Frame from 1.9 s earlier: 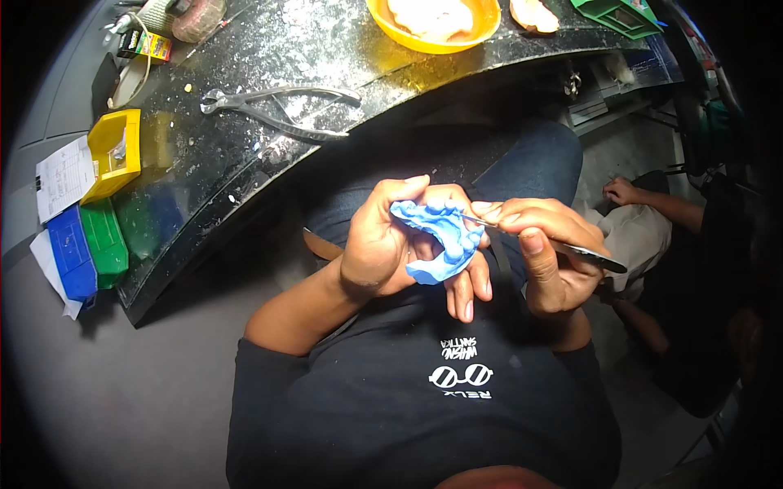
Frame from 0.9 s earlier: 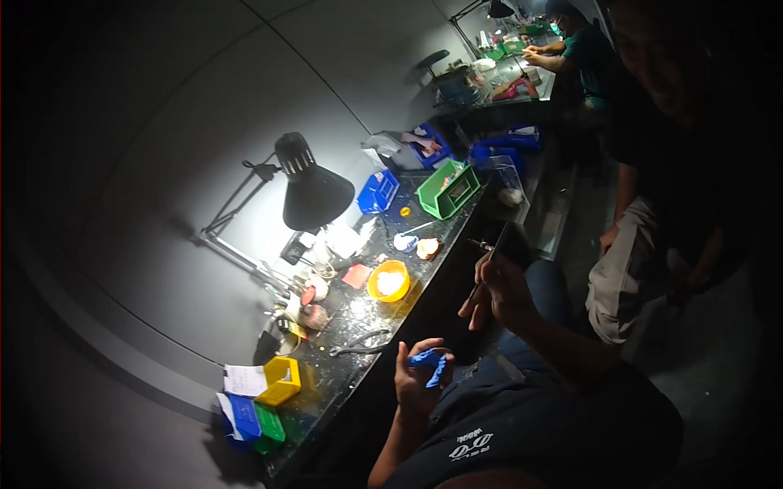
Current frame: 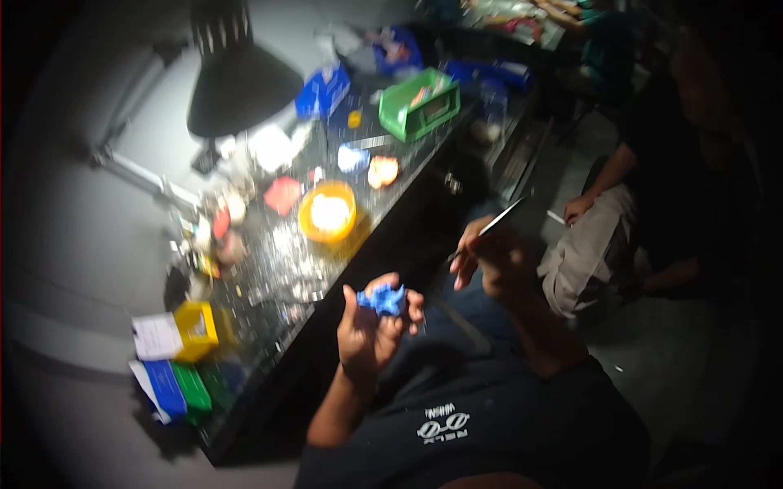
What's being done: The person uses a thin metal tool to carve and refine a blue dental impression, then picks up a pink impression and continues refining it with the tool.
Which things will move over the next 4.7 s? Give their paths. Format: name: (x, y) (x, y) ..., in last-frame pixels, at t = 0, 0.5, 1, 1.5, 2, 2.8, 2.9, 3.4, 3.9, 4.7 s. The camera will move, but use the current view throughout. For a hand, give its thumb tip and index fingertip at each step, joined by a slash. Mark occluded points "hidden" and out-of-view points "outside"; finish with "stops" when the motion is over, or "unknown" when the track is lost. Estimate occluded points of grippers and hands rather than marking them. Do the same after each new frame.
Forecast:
blue dental impression: (384, 300) (399, 309) (387, 314) (387, 326) (390, 332) (395, 336) stops
flat-handled metal scalpel: (492, 225) (438, 282) (433, 280) (433, 306) (430, 324) (430, 333) (430, 334) stops
left hand: (343, 287)/(394, 273) (346, 293)/(389, 277) (351, 288)/(395, 298) (372, 277)/(410, 310) (383, 284)/(413, 318) (395, 288)/(414, 317) stops
right hand: (472, 238)/(463, 241) (440, 276)/(423, 272) (437, 275)/(424, 279) (426, 324)/(424, 306) (414, 342)/(416, 323) (411, 346)/(415, 328) (412, 345)/(415, 327) (411, 338)/(419, 325) (414, 336)/(420, 325) (407, 341)/(415, 328)

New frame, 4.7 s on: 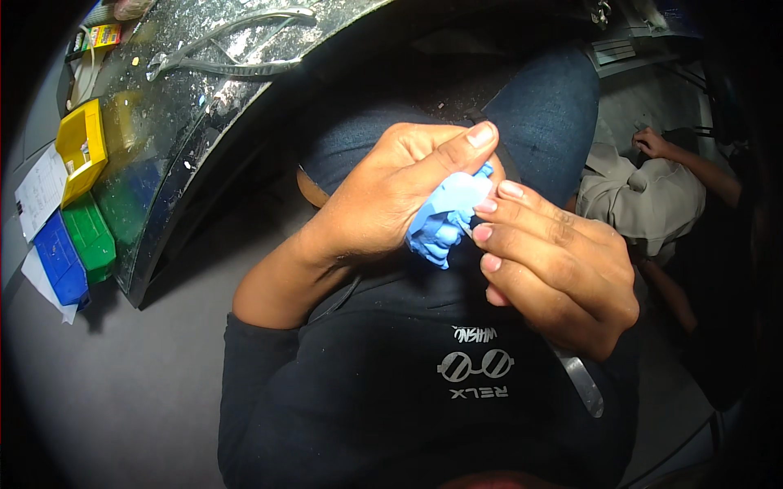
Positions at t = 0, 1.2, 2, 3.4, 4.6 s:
blue dental impression: (448, 216) (439, 219) (445, 225) (446, 213) (418, 150)
flat-handled metal scalpel: (538, 315) (580, 279) (580, 283) (561, 297) hidden
left hand: (481, 116)/(493, 195) (447, 92)/(485, 180) (476, 110)/(504, 197) (487, 108)/(488, 202) (355, 68)/(430, 107)
right hand: (484, 273)/(507, 247) (544, 298)/(538, 235) (520, 289)/(522, 245) (499, 271)/(507, 237) outside/(567, 8)

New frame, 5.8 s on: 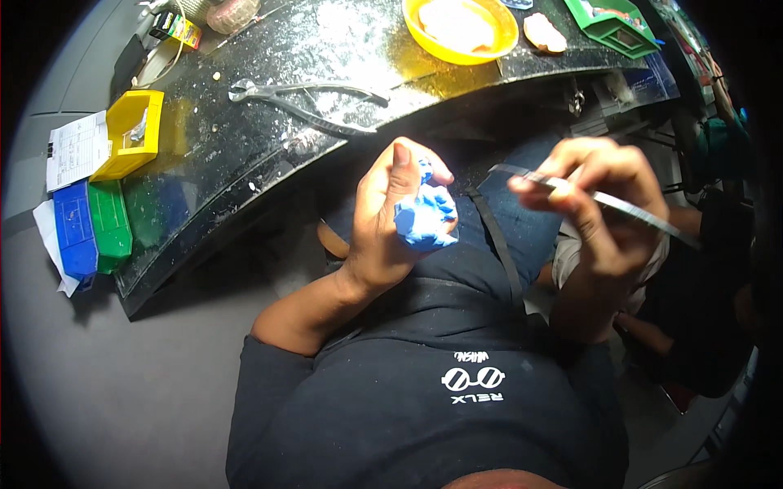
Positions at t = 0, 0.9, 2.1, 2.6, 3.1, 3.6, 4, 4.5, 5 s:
blue dental impression: (426, 213) (432, 236) (440, 232) (447, 226) (448, 225) (442, 226) (422, 212) (440, 232) (445, 235)
thin double-ended metal carver: (593, 196) (525, 291) (536, 263) (537, 219) (542, 232) (530, 205) (560, 174) (565, 275) (544, 291)
left hand: (390, 142)/(438, 181) (381, 178)/(432, 189) (417, 216)/(419, 184) (422, 211)/(420, 181) (411, 200)/(423, 178) (410, 197)/(419, 181) (413, 139)/(447, 194) (463, 168)/(476, 232) (468, 172)/(476, 237)
right hand: (560, 182)/(571, 169) (477, 259)/(489, 242) (481, 233)/(490, 217) (481, 207)/(478, 200) (484, 210)/(487, 201) (480, 199)/(472, 195) (567, 166)/(537, 164) (522, 282)/(517, 247) (479, 269)/(481, 254)

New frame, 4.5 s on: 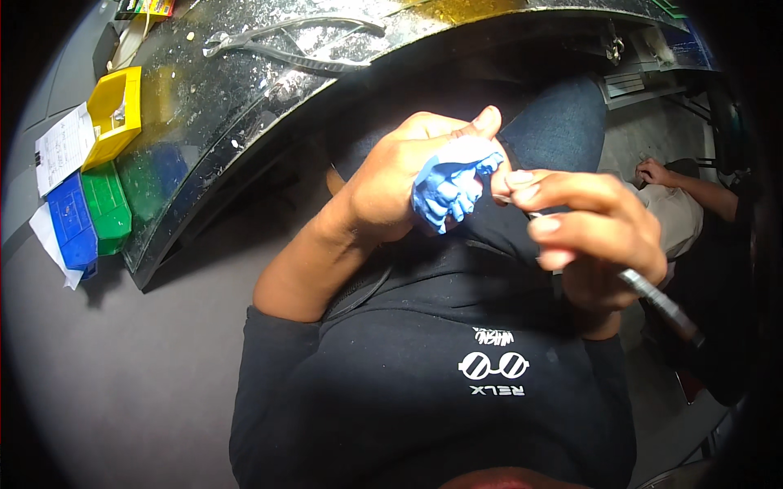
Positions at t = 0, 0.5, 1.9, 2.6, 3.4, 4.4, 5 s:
blue dental impression: (454, 186) (460, 189) (417, 122) (457, 182) (451, 181) (463, 192) (468, 197)
thin double-ended metal carver: (608, 260) (579, 273) (666, 188) (593, 233) (569, 249) (583, 244) (578, 256)
left hand: (482, 106)/(499, 186) (489, 112)/(499, 192) (402, 62)/(462, 93) (417, 103)/(450, 119) (393, 110)/(436, 123) (415, 130)/(436, 123) (427, 147)/(441, 114)
right hand: (553, 262)/(550, 213) (501, 234)/(503, 217) (653, 174)/(636, 143) (525, 195)/(531, 169) (494, 196)/(501, 176) (506, 198)/(515, 180) (515, 203)/(520, 181)

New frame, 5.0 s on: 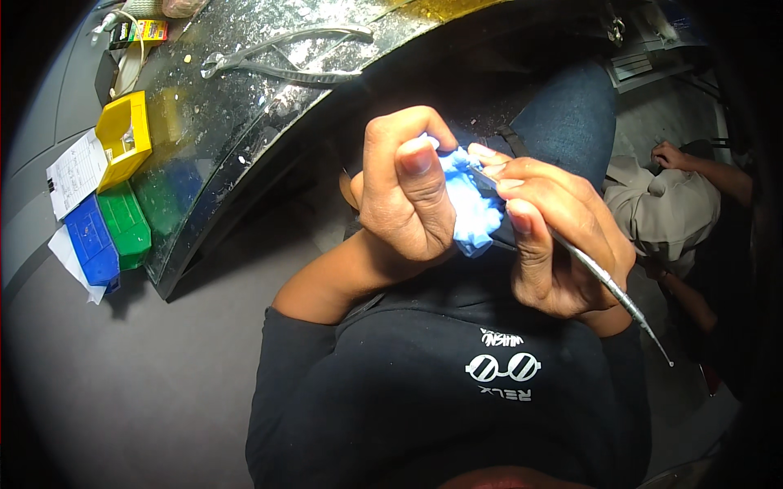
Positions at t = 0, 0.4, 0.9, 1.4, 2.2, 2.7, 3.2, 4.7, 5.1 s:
blue dental impression: (467, 200) (464, 197) (449, 199) (454, 202) (456, 194) (441, 178) (438, 140) (445, 121) (456, 126)
thin double-ended metal carver: (582, 257) (578, 248) (575, 267) (579, 258) (584, 208) (600, 158) hidden hidden hidden
metal air blow gun: (615, 28) (615, 28) (615, 28) (615, 28) (615, 28) (615, 28) (615, 28) (658, 100) (621, 26)
left hand: (421, 152)/(434, 116) (412, 148)/(431, 117) (383, 137)/(430, 126) (396, 146)/(427, 126) (407, 142)/(427, 132) (387, 126)/(426, 126) (384, 94)/(434, 87) (426, 81)/(448, 80) (423, 90)/(454, 63)
right hand: (516, 203)/(519, 181) (519, 203)/(510, 182) (507, 219)/(502, 195) (516, 208)/(513, 184) (494, 188)/(508, 165) (551, 145)/(536, 132) unknown

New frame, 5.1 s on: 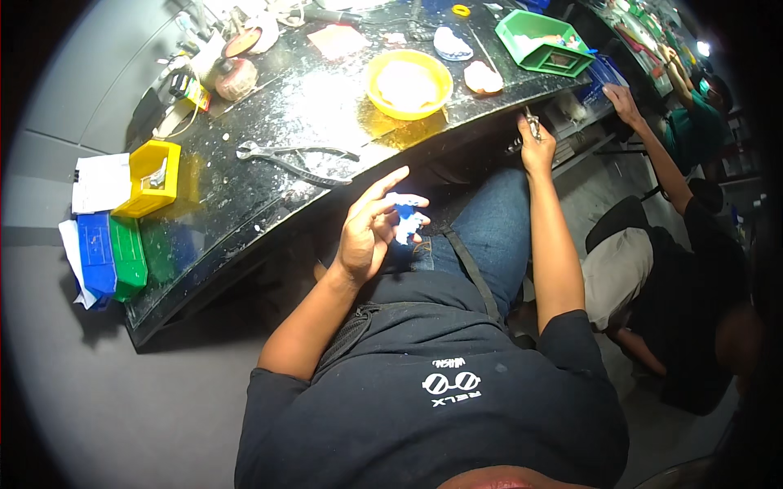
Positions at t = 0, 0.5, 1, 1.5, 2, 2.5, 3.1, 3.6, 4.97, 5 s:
blue dental impression: (407, 221) (399, 223) (378, 229) (387, 214) (365, 190) (363, 201) (360, 202) (376, 204) (392, 209) (392, 209)
metal air blow gun: (532, 126) (514, 140) (514, 140) hidden hidden hidden hidden hidden hidden hidden
left hand: (386, 195)/(407, 177) (365, 197)/(422, 190) (355, 191)/(400, 211) (343, 185)/(398, 181) (299, 191)/(376, 163) (365, 251)/(352, 167) (350, 246)/(355, 166) (410, 237)/(348, 179) (419, 247)/(376, 180) (420, 247)/(377, 181)
right hand: (518, 117)/(518, 123) (524, 98)/(531, 90) (488, 80)/(501, 71) (411, 85)/(432, 61) (409, 87)/(424, 54) (402, 83)/(427, 58) (401, 78)/(423, 65) (406, 77)/(424, 63) (465, 103)/(470, 97) (466, 103)/(471, 98)

